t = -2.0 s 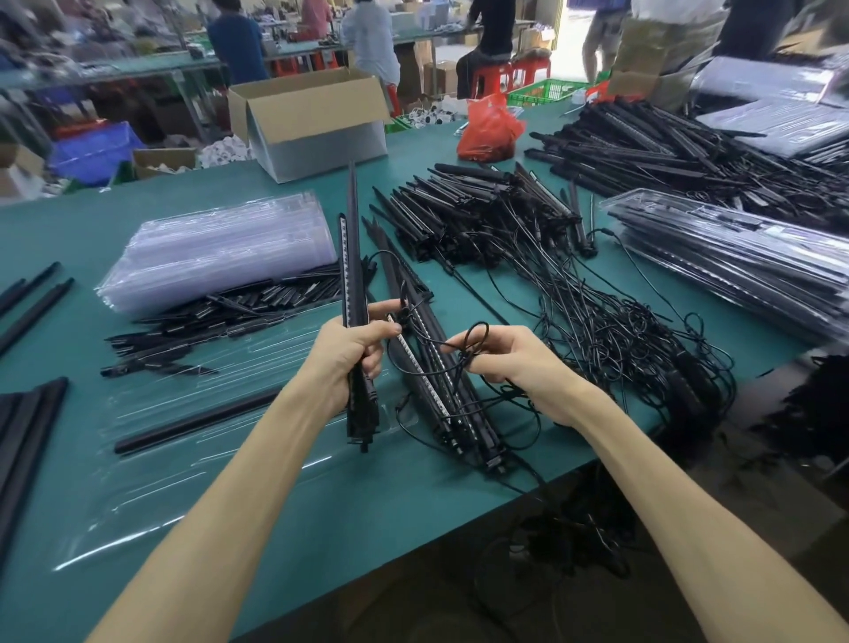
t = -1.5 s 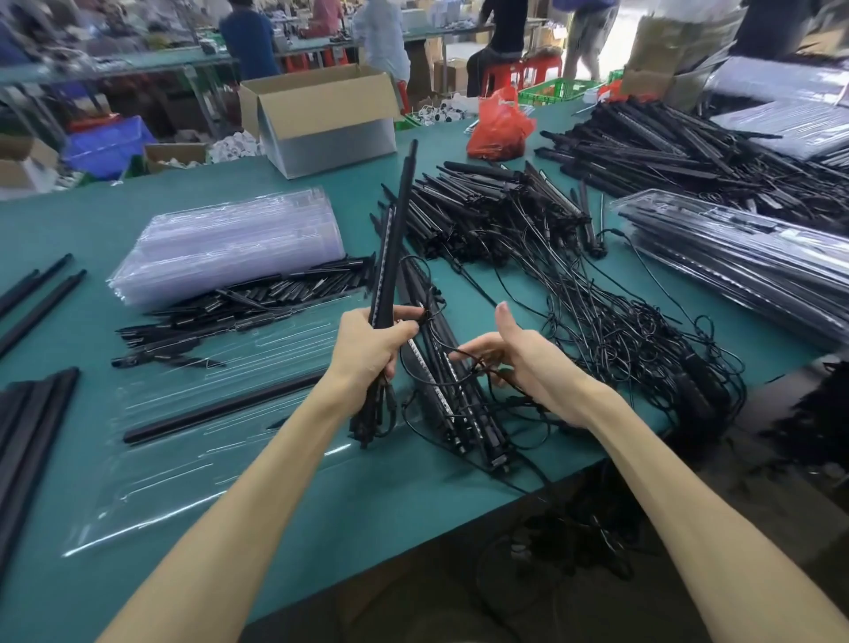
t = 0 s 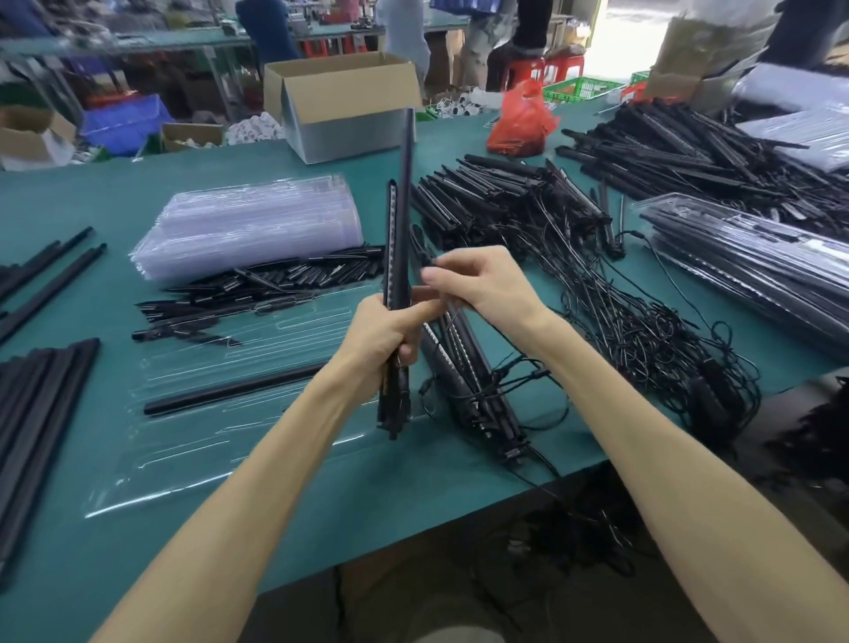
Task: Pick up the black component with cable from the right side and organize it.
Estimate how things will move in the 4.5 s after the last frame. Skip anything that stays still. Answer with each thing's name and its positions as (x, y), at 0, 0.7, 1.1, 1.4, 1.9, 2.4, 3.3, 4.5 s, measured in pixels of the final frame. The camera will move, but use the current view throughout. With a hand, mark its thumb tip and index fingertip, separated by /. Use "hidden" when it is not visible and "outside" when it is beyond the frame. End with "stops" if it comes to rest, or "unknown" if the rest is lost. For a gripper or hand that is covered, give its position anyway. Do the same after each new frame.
black LED light bar assembly with cable: (397, 298) (336, 248) (339, 266) (369, 275) (414, 278) (333, 235) (382, 291) (395, 318)
left hand: (448, 305)/(444, 306) (382, 229)/(399, 245) (379, 246)/(390, 263) (412, 258)/(417, 273) (462, 287)/(461, 293) (370, 216)/(382, 230) (426, 280)/(427, 283) (444, 322)/(441, 323)
right hand: (427, 274)/(426, 283) (485, 344)/(470, 338) (467, 337)/(468, 339) (436, 270)/(437, 271) (446, 263)/(445, 263) (479, 334)/(471, 342) (429, 266)/(425, 273) (511, 305)/(510, 320)

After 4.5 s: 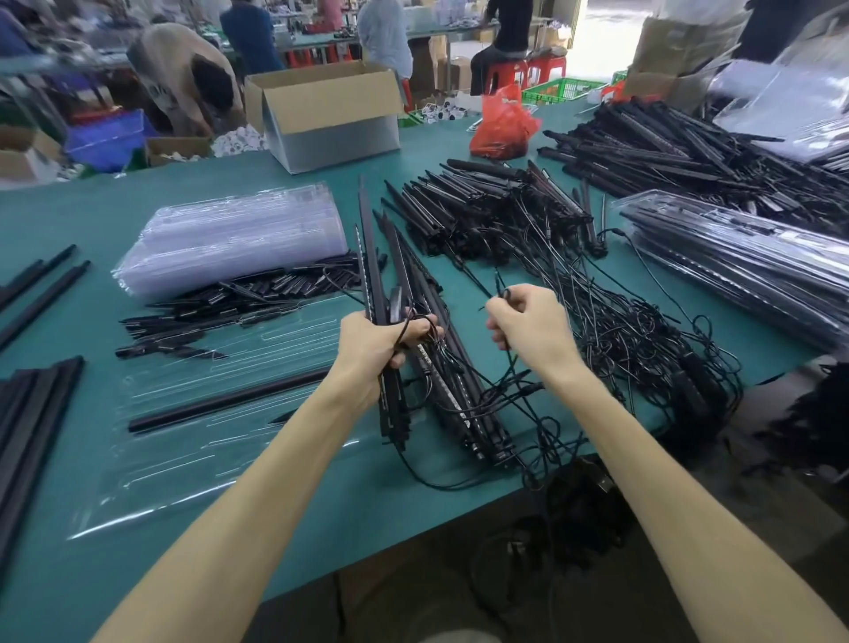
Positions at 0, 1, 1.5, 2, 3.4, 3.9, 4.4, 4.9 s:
black LED light bar assembly with cable: (378, 325) (257, 248) (227, 263) (241, 281) (182, 301) (200, 294) (150, 303) (272, 351)
bunch of black light bars with cables: (448, 365) (422, 338) (455, 336) (492, 320) (378, 361) stops
left hand: (427, 327)/(425, 328) (317, 246)/(325, 250) (282, 262)/(287, 262) (290, 283)/(288, 279) (199, 317)/(196, 325) (214, 288)/(240, 312) (172, 297)/(186, 313) (241, 376)/(237, 369)
right hand: (492, 308)/(492, 323) (364, 393)/(376, 353) (450, 390)/(440, 371) (512, 348)/(485, 339) (431, 279)/(419, 273) (265, 412)/(241, 336) (355, 341)/(335, 340) (403, 302)/(392, 312)

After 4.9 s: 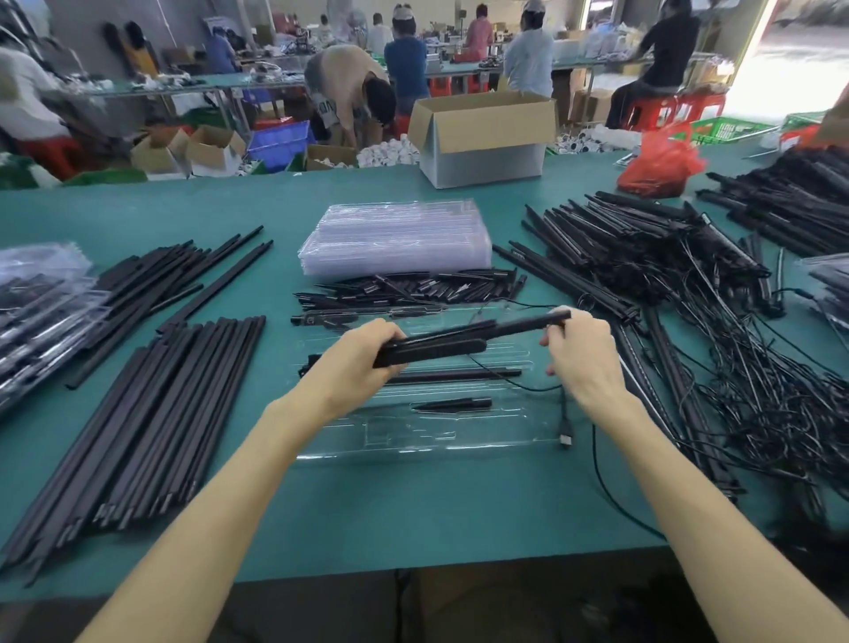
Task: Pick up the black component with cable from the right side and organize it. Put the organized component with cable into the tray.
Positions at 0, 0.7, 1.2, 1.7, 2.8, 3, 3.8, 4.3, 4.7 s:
black LED light bar assembly with cable: (431, 345) (402, 340) (415, 364) (423, 392) (430, 381) (432, 381) (424, 398) (413, 399) (415, 399)
left hand: (403, 360)/(402, 353) (419, 314)/(429, 325) (427, 349)/(434, 366) (451, 363)/(444, 410) (439, 398)/(399, 388) (440, 397)/(409, 396) (428, 404)/(420, 381) (415, 400)/(411, 382) (360, 377)/(361, 369)
right hand: (559, 324)/(544, 332) (505, 385)/(499, 337) (526, 352)/(523, 323) (542, 357)/(538, 303) (531, 362)/(510, 346) (533, 363)/(510, 347) (496, 393)/(491, 378) (497, 394)/(496, 388) (501, 389)/(497, 385)

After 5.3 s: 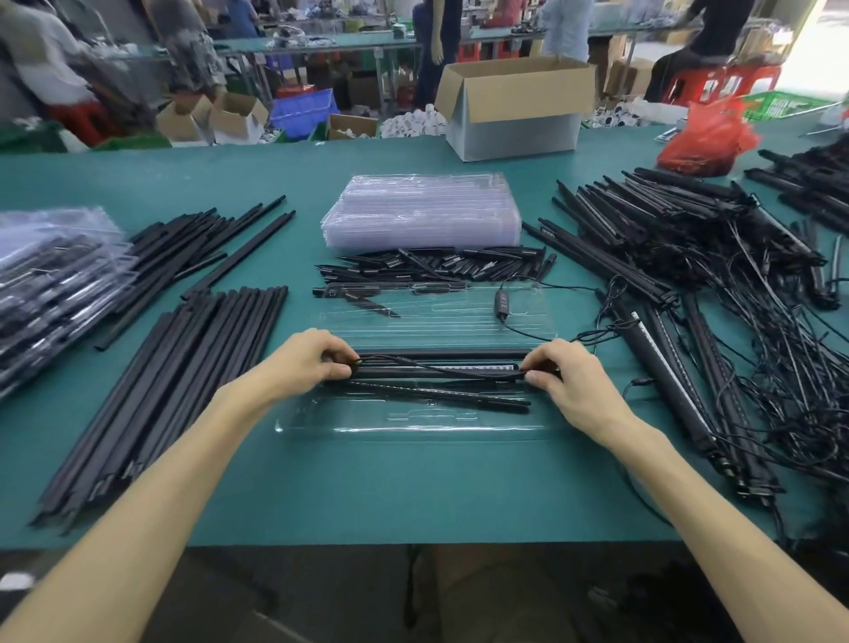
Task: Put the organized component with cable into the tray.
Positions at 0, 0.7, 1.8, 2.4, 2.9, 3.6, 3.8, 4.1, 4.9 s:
left hand: (346, 372)/(355, 362) (334, 371)/(337, 365) (333, 372)/(334, 363) (333, 371)/(334, 362) (316, 363)/(327, 355) (324, 362)/(332, 357) (328, 385)/(336, 365) (315, 383)/(332, 367) (462, 368)/(461, 359)

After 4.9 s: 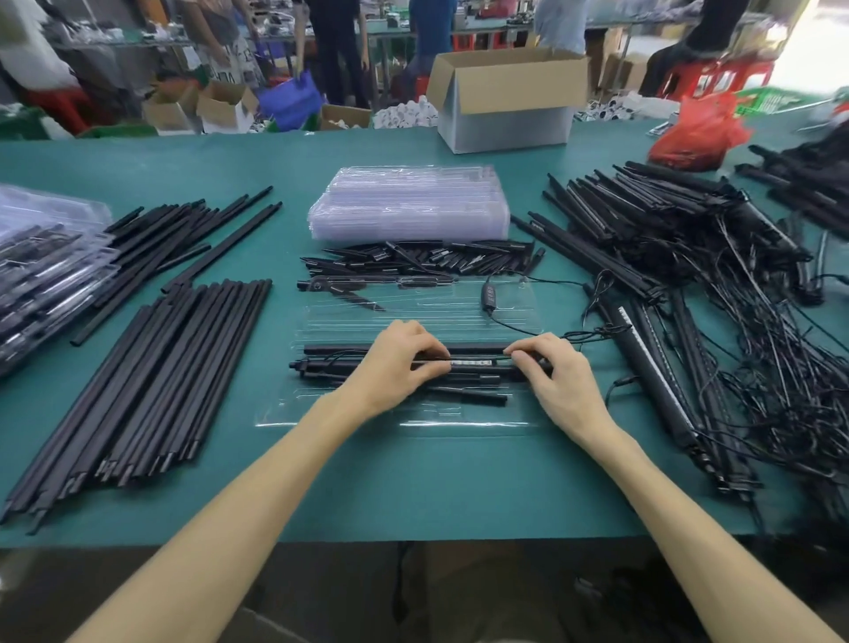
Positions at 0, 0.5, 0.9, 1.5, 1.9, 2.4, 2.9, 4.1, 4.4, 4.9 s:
left hand: (447, 364)/(446, 354) (455, 366)/(466, 354) (457, 369)/(461, 351) (342, 351)/(358, 348) (332, 356)/(343, 350) (351, 376)/(356, 354) (345, 378)/(348, 368) (349, 373)/(354, 350) (358, 380)/(358, 352) (350, 357)/(354, 344)
right hand: (515, 357)/(508, 355) (518, 358)/(512, 355) (531, 365)/(528, 361) (529, 387)/(525, 387) (525, 380)/(520, 379) (525, 382)/(521, 383) (527, 375)/(523, 374) (523, 380)/(514, 373) (516, 376)/(515, 376) (531, 373)/(519, 368)

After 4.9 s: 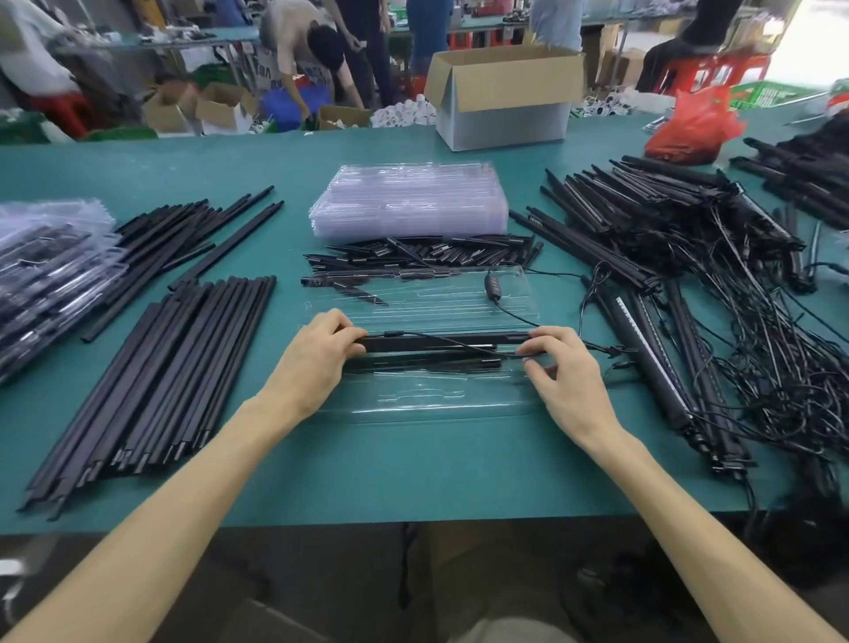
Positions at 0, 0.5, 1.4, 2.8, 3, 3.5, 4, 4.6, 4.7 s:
black LED light bar assembly with cable: (424, 350) (432, 302) (434, 315) (427, 368) (426, 367) (420, 366) (419, 359) stops
left hand: (355, 349)/(358, 336) (341, 306)/(351, 299) (322, 311)/(334, 315) (352, 345)/(349, 341) (382, 356)/(385, 339) (397, 345)/(398, 343) (410, 355)/(406, 341) (406, 353)/(416, 344) (412, 355)/(416, 344)
right hand: (530, 361)/(519, 356) (539, 333)/(544, 302) (550, 314)/(550, 307) (537, 379)/(545, 383) (533, 382)/(542, 385) (539, 376)/(544, 379) (538, 371)/(543, 377) (534, 375)/(538, 381) (533, 377)/(539, 380)

